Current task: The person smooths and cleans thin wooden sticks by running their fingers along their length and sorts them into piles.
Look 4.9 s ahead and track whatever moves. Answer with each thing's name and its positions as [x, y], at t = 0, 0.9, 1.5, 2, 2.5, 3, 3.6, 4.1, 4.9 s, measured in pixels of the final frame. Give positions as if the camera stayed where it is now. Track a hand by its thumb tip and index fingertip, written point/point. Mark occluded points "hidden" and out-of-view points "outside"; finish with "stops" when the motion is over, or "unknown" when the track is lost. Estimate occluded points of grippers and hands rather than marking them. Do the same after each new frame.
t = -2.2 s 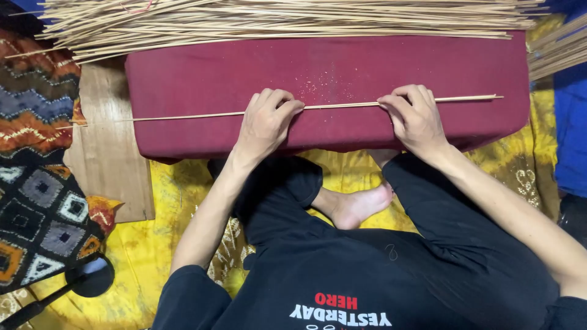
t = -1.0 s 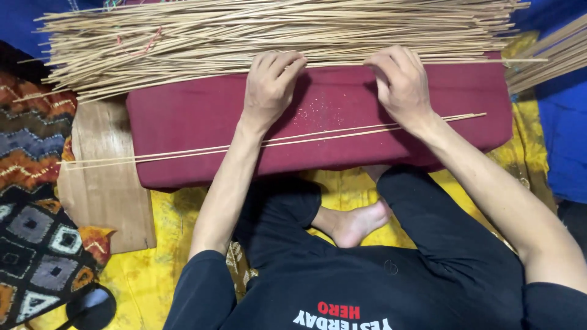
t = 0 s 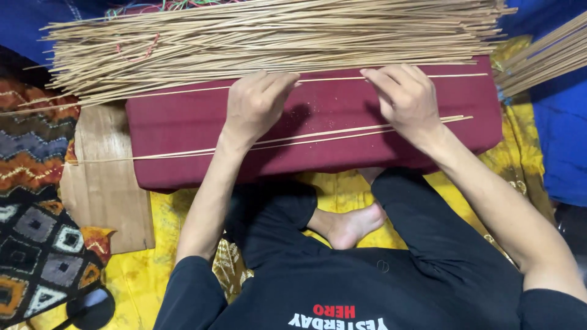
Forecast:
thin wooden stick: [257, 84] [273, 98] [281, 99] [284, 97] [288, 95] [307, 105] [290, 97] [294, 96] [289, 99]
left hand: [287, 81]/[296, 76] [282, 102]/[281, 104] [281, 105]/[283, 104] [290, 100]/[274, 108] [292, 99]/[274, 104] [306, 110]/[322, 103] [295, 97]/[295, 98] stops
right hand: [380, 78]/[367, 75] [373, 85]/[364, 81] [372, 88]/[362, 84] [368, 88]/[357, 85] [371, 86]/[361, 82] [340, 102]/[333, 98] [363, 90]/[339, 79] [355, 91]/[331, 83] [349, 94]/[324, 85]

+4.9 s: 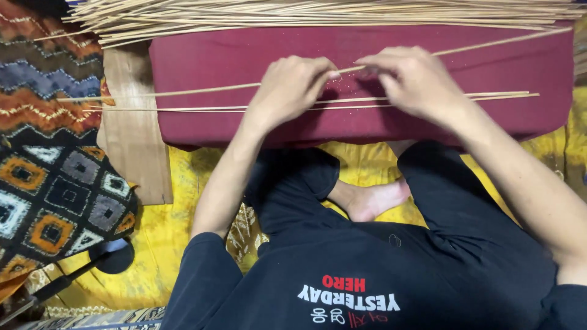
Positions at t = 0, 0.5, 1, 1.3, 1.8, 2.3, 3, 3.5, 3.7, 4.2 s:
thin wooden stick: [319, 74] [325, 71] [337, 72] [333, 70] [323, 72] [291, 67] [295, 79] [279, 82] [283, 82] [293, 79]
left hand: [330, 74]/[329, 74] [325, 71]/[327, 74] [330, 79]/[330, 85] [342, 73]/[324, 82] [325, 69]/[327, 64] [322, 68]/[329, 62] [337, 78]/[339, 73] [327, 83]/[337, 79] [327, 82]/[335, 81] [333, 79]/[333, 82]
right hand: [387, 73]/[360, 62] [394, 75]/[368, 61] [384, 73]/[373, 68] [379, 72]/[370, 66] [383, 77]/[373, 72] [395, 64]/[388, 56] [376, 78]/[373, 70] [383, 80]/[379, 76] [385, 82]/[379, 76] [383, 74]/[380, 73]

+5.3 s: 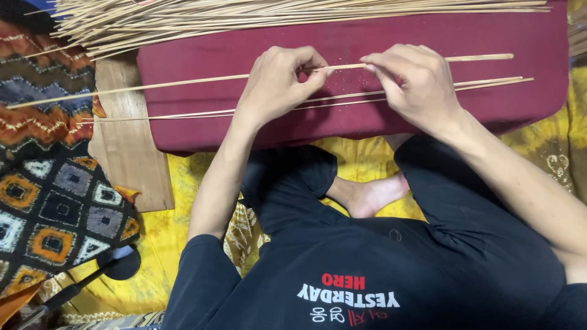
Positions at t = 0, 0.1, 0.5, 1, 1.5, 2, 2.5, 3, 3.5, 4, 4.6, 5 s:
thin wooden stick: [260, 75] [259, 76] [220, 79] [185, 85] [155, 73] [151, 57] [151, 73] [141, 78] [136, 80] [135, 74] [136, 72] [136, 81]
left hand: [324, 75]/[321, 73] [331, 74]/[309, 74] [316, 68]/[301, 69] [313, 68]/[310, 64] [312, 75]/[317, 69] [335, 76]/[333, 72] [310, 70]/[316, 59] [345, 81]/[341, 77] [336, 74]/[340, 66] [332, 66]/[334, 58] [336, 66]/[326, 66] [328, 70]/[330, 67]
right hand: [372, 67]/[366, 60] [370, 69]/[364, 64] [386, 61]/[375, 53] [380, 60]/[370, 49] [379, 71]/[374, 74] [367, 78]/[362, 73] [381, 67]/[376, 62] [366, 73]/[358, 79] [368, 72]/[353, 76] [378, 63]/[362, 68] stops

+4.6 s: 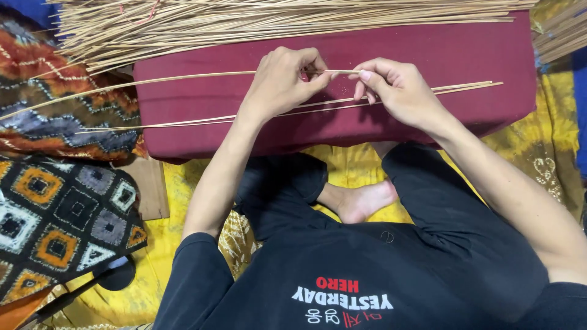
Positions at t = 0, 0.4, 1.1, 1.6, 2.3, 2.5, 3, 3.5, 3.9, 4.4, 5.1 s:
thin wooden stick: [138, 82] [137, 90] [137, 98] [150, 104] [193, 103] [220, 100] [257, 98] [313, 88] [356, 85] [385, 75] [405, 83]
left hand: [328, 76]/[320, 76] [321, 80]/[323, 77] [333, 78]/[324, 78] [320, 85]/[322, 83] [317, 92]/[322, 90] [316, 95]/[323, 91] [323, 97]/[329, 95] [308, 90]/[313, 88] [317, 92]/[323, 88] [299, 84]/[307, 79] [313, 103]/[313, 102]
right hand: [364, 75]/[349, 79] [366, 74]/[352, 79] [362, 74]/[348, 77] [371, 83]/[365, 77] [373, 91]/[362, 84] [371, 89]/[361, 85] [357, 96]/[349, 92] [364, 89]/[356, 85] [352, 87]/[351, 83] [368, 76]/[363, 73] [357, 96]/[355, 92]

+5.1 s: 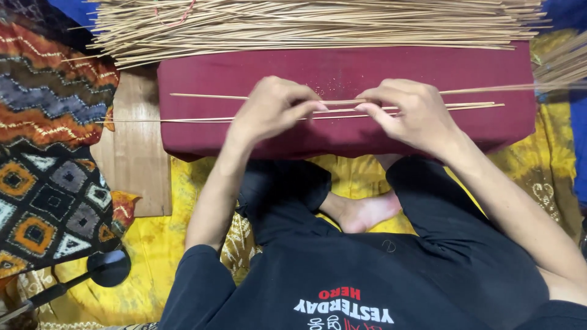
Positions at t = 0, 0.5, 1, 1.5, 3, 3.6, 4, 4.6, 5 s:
thin wooden stick: [413, 94] [440, 102] [472, 125] [502, 111] [509, 104] [437, 102] [394, 98] [347, 97] [324, 94]
left hand: [323, 108]/[322, 108] [314, 113]/[323, 111] [315, 117]/[321, 120] [307, 118]/[316, 118] [296, 99]/[294, 60] [253, 73]/[250, 60] [303, 99]/[305, 89] [314, 99]/[319, 88] [299, 91]/[305, 82]
right hand: [365, 105]/[363, 101] [377, 107]/[357, 105] [358, 124]/[344, 119] [362, 115]/[346, 112] [349, 97]/[334, 90] [382, 94]/[375, 89] [353, 100]/[347, 98] [362, 100]/[356, 99] [367, 99]/[361, 98]

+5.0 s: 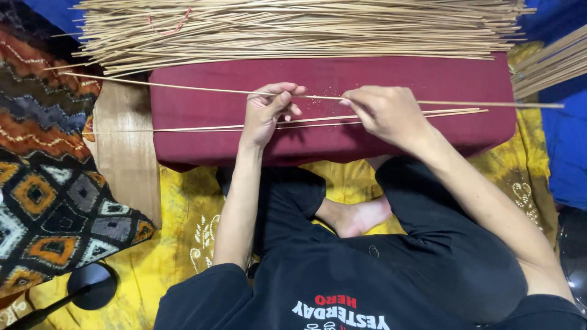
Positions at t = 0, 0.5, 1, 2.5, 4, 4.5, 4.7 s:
thin wooden stick: [310, 97] [274, 98] [278, 101] [206, 111] [151, 120] [158, 109] [156, 98]
left hand: [286, 94]/[291, 86] [294, 98]/[302, 90] [301, 101]/[307, 93] [302, 106]/[306, 97] [299, 98]/[298, 103] [315, 111]/[324, 102] [335, 134]/[345, 119]
right hand: [351, 101]/[346, 100] [355, 105]/[348, 100] [355, 102]/[348, 96] [362, 96]/[351, 87] [413, 60]/[402, 69] [366, 94]/[362, 88] [366, 93]/[361, 88]

